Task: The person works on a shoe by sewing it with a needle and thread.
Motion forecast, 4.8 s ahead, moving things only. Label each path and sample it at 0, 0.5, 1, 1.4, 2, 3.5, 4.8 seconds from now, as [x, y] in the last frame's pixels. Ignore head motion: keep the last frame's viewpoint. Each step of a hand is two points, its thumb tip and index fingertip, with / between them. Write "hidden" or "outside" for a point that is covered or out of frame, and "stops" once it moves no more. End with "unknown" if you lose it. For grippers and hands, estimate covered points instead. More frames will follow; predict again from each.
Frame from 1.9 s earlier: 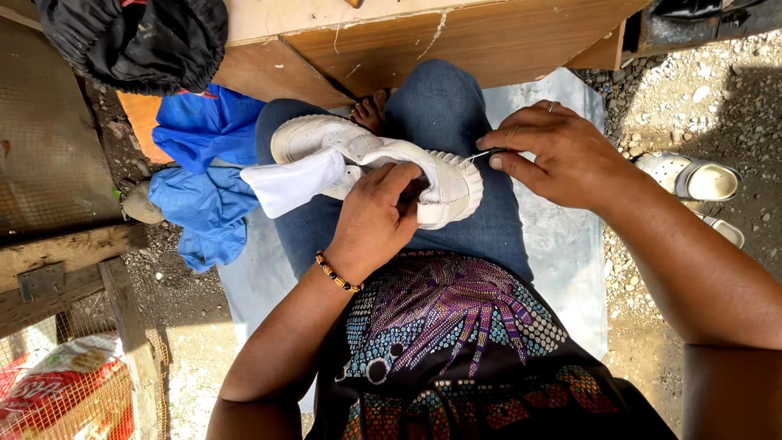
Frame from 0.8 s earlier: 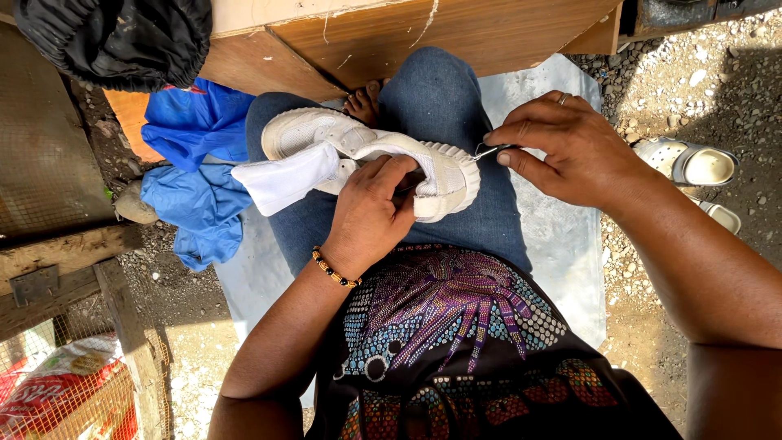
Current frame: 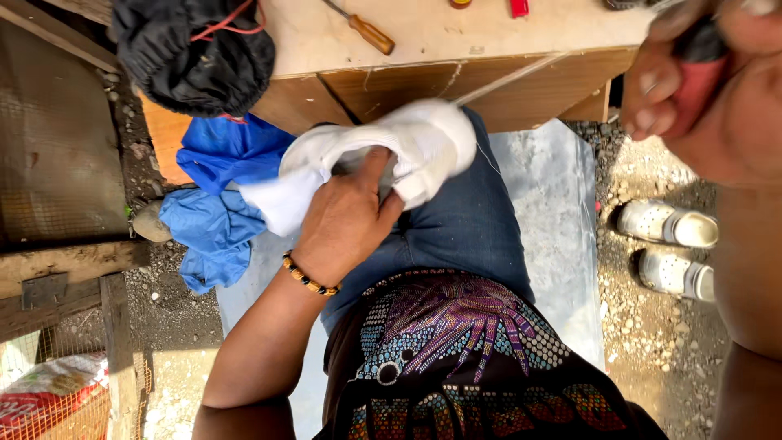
white sneaker: [373, 149] [378, 165] [386, 140] [385, 153] [386, 152] [386, 147] [393, 151]
sewing awl with red and black handle: [696, 67] [571, 119] [503, 146] [503, 161] [569, 142] hidden [494, 165]
white thread: [507, 81] [496, 146] [483, 144] [490, 150] [495, 153] [480, 152] [483, 163]
left hand: [404, 199]/[391, 155] [406, 212]/[402, 209] [422, 178]/[397, 194] [426, 187]/[424, 182] [468, 187]/[436, 189] [452, 196]/[429, 202] [442, 181]/[452, 172]

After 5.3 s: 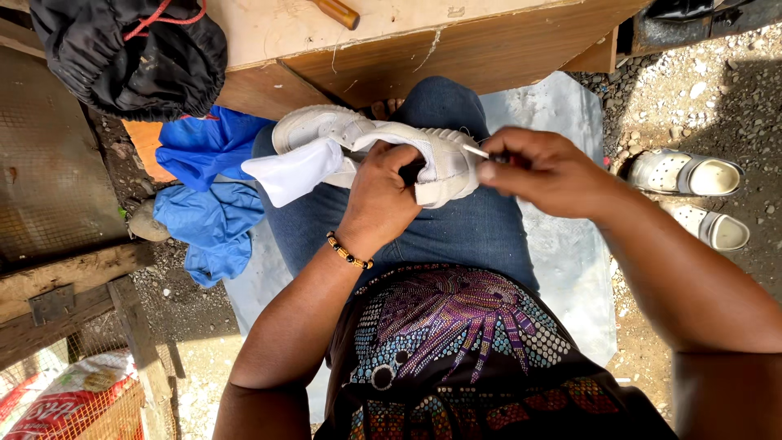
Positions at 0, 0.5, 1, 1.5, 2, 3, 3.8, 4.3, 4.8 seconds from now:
white sneaker: [376, 147] [377, 157] [374, 149] [379, 147] [353, 153] [373, 144] [375, 156] [378, 149] [380, 148]
sewing awl with red and black handle: [499, 158] [506, 153] [508, 136] [514, 147] [653, 168] [513, 157] [517, 146] [547, 181] [514, 171]
white thread: [474, 149] [484, 133] [481, 141] [487, 148] [541, 131] [494, 171] [495, 179] [498, 148] [490, 148]
left hand: [432, 175]/[431, 161] [294, 178]/[293, 198] [391, 184]/[396, 166] [414, 180]/[417, 171] [482, 158]/[486, 133] [406, 176]/[408, 153] [363, 170]/[345, 184] [449, 178]/[410, 187] [438, 176]/[424, 191]
right hand: [495, 171]/[494, 148] [467, 170]/[489, 154] [500, 139]/[486, 128] [511, 152]/[497, 136] [664, 154]/[614, 128] [468, 171]/[505, 154] [477, 158]/[497, 142] [544, 186]/[542, 156] [506, 176]/[484, 153]

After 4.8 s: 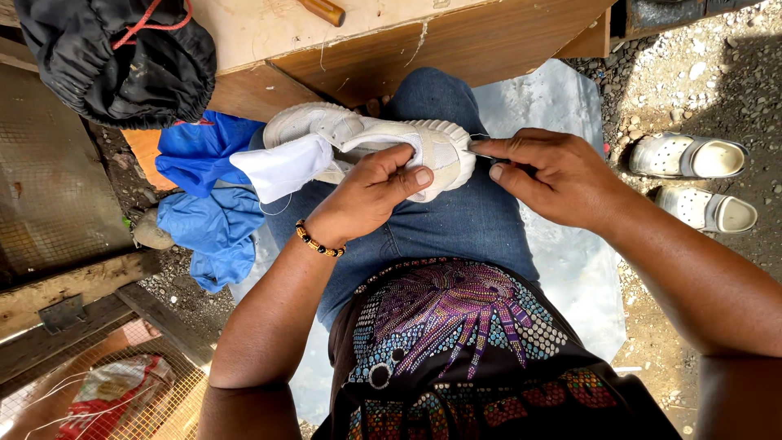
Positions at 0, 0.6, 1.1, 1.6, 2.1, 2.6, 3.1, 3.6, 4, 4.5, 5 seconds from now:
white sneaker: [367, 144] [359, 150] [351, 153] [368, 142] [361, 147] [361, 152] [363, 151] [366, 154] [366, 153] [367, 153] [341, 158]
sewing awl with red and black handle: [501, 160] [473, 162] [477, 145] [477, 142] [477, 139] [491, 134] [519, 137] [501, 123] [502, 133] [512, 126] [727, 166]
white thread: [479, 136] [479, 136] [427, 153] [365, 173] [468, 141] [476, 131] [488, 126] [474, 124] [472, 133] [481, 129] [588, 115]
left hand: [426, 169]/[413, 186] [429, 182]/[396, 194] [426, 172]/[406, 176] [352, 179]/[366, 171] [428, 158]/[435, 160] [430, 161]/[435, 159] [419, 160]/[411, 163] [350, 168]/[344, 188] [352, 168]/[345, 186] [359, 167]/[351, 184] [475, 153]/[478, 125]
right hand: [494, 166]/[470, 144] [480, 164]/[480, 158] [469, 156]/[466, 137] [475, 137]/[496, 129] [479, 143]/[490, 130] [470, 143]/[514, 119] [496, 148]/[500, 135] [493, 129]/[481, 111] [495, 138]/[478, 124] [509, 132]/[494, 118] [745, 159]/[686, 155]

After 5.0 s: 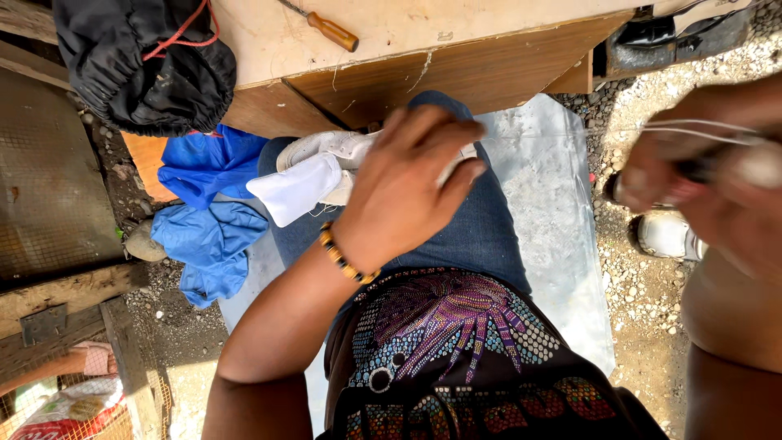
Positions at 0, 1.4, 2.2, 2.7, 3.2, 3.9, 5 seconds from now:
white sneaker: [357, 161] [375, 156] [374, 166] [377, 165] [381, 162] [382, 157] [377, 168]
sewing awl with red and black handle: [690, 174] [516, 157] [499, 163] [551, 180] [522, 183] [505, 172] [501, 153]
white thread: [574, 132] [495, 165] [487, 156] [501, 148] [486, 158] hidden [401, 178]
left hand: [477, 161]/[480, 137] [391, 182]/[377, 182] [373, 186]/[353, 206] [358, 181]/[335, 181] [450, 178]/[440, 180] [450, 181]/[438, 189] [380, 190]/[382, 192]
right hand: [704, 165]/[658, 167] [475, 168]/[491, 134] [442, 183]/[487, 173] [517, 183]/[536, 149] [511, 198]/[496, 166] [496, 172]/[485, 167] [488, 168]/[487, 145]

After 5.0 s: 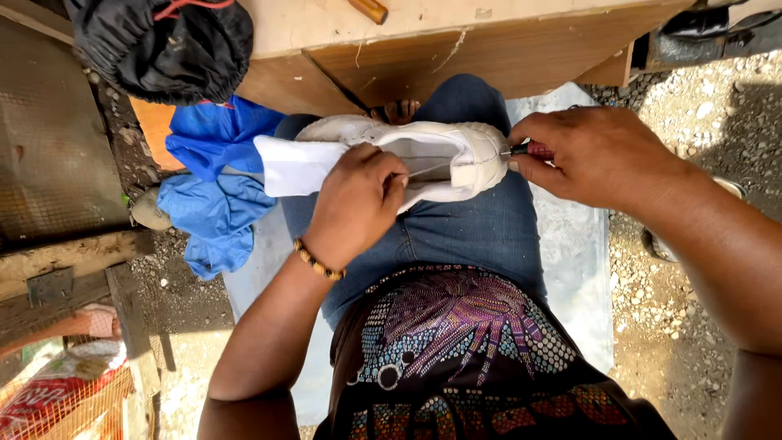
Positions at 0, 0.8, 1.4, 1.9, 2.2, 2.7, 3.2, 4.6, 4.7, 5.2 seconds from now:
white sneaker: [397, 156] [395, 147] [400, 148] [405, 151] [407, 154] [418, 148] [402, 146] [411, 175] [409, 177] [405, 166]
sewing awl with red and black handle: [532, 149] [518, 153] [562, 145] [539, 143] [541, 145] [557, 156] hidden hidden hidden [557, 177]
white thread: [422, 169] [502, 151] [527, 148] [518, 136] [515, 145] [523, 152] [519, 131] [539, 137] [538, 138] [525, 134]
left hand: [399, 180]/[401, 182] [468, 167]/[464, 169] [460, 157]/[450, 162] [368, 165]/[355, 192] [373, 167]/[358, 191] [409, 187]/[389, 206] [473, 199]/[438, 171] [403, 189]/[390, 217] [404, 189]/[392, 213] [487, 190]/[457, 173]
right hand: [516, 164]/[516, 139] [504, 160]/[530, 147] [561, 149]/[558, 142] [526, 155]/[528, 135] [530, 151]/[521, 136] [549, 160]/[540, 146] [770, 180]/outside [486, 161]/[531, 150] [495, 161]/[530, 144] [548, 190]/[546, 161]

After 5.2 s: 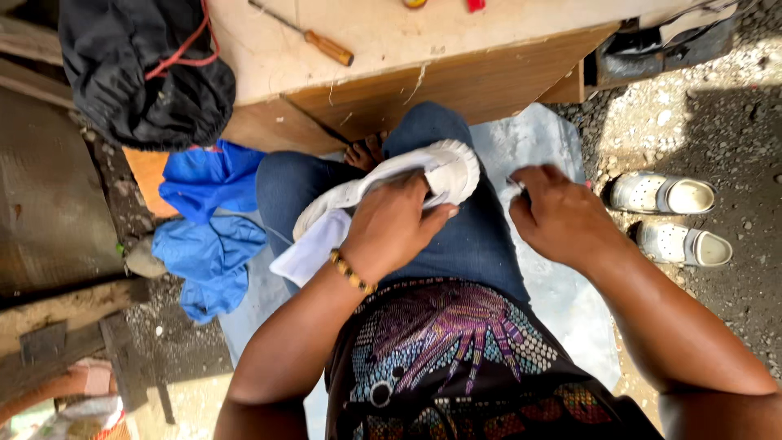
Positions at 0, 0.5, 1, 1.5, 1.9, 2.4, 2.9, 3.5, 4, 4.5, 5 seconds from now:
white sneaker: [376, 186] [369, 156] [371, 149] [361, 152] [370, 152] [384, 175] [374, 161] [373, 167] [378, 165] stops
sewing awl with red and black handle: [520, 186] [501, 167] [486, 161] [483, 152] [481, 145] [480, 145] [471, 144] [495, 146] [523, 144] [505, 142] [498, 141]
white thread: [482, 148] [469, 146] [438, 152] [407, 159] [383, 164] [384, 176] [407, 162] [471, 149] [490, 137] [477, 134] [471, 140]
left hand: [452, 201]/[426, 188] [436, 173]/[428, 173] [436, 169]/[428, 174] [427, 173]/[420, 177] [415, 184]/[384, 163] [339, 210]/[325, 175] [394, 180]/[405, 180] [424, 165]/[426, 167] [417, 165]/[422, 155] [341, 197]/[353, 178] [343, 194]/[352, 179]
right hand: [513, 198]/[509, 172] [485, 172]/[469, 149] [481, 164]/[462, 153] [459, 158]/[462, 158] [475, 160]/[467, 139] [476, 153]/[484, 138] [467, 151]/[488, 149] [470, 155]/[511, 137] [491, 160]/[501, 139] [489, 147]/[488, 134] [488, 146]/[478, 131]

